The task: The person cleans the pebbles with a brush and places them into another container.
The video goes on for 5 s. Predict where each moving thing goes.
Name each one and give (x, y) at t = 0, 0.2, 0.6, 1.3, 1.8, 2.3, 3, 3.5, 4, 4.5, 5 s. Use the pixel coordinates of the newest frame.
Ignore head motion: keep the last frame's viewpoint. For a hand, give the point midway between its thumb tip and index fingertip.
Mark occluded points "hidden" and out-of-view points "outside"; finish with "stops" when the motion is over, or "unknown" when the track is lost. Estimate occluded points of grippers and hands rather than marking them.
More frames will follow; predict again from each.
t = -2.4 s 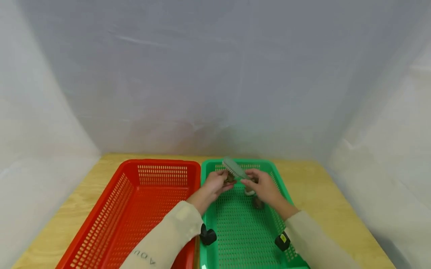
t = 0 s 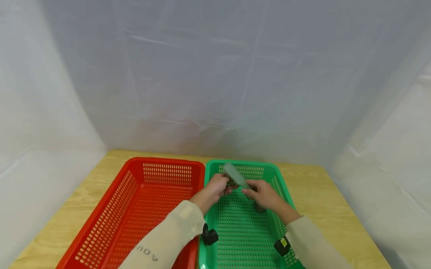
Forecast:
grey-green cleaning brush: (243, 182) (245, 182) (250, 177) (244, 182) (252, 178) (247, 177) (247, 181) (253, 177) (246, 179) (245, 182) (249, 181)
right hand: (235, 186) (238, 186) (243, 182) (236, 186) (243, 182) (239, 181) (239, 185) (244, 181) (239, 182) (237, 185) (241, 185)

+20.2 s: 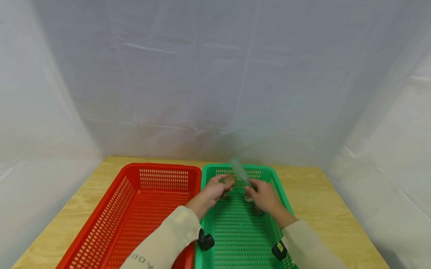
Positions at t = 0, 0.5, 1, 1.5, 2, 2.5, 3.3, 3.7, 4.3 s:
grey-green cleaning brush: (247, 180) (242, 181) (239, 184) (242, 183) (246, 181) (242, 182) (243, 184) (248, 181) (239, 185)

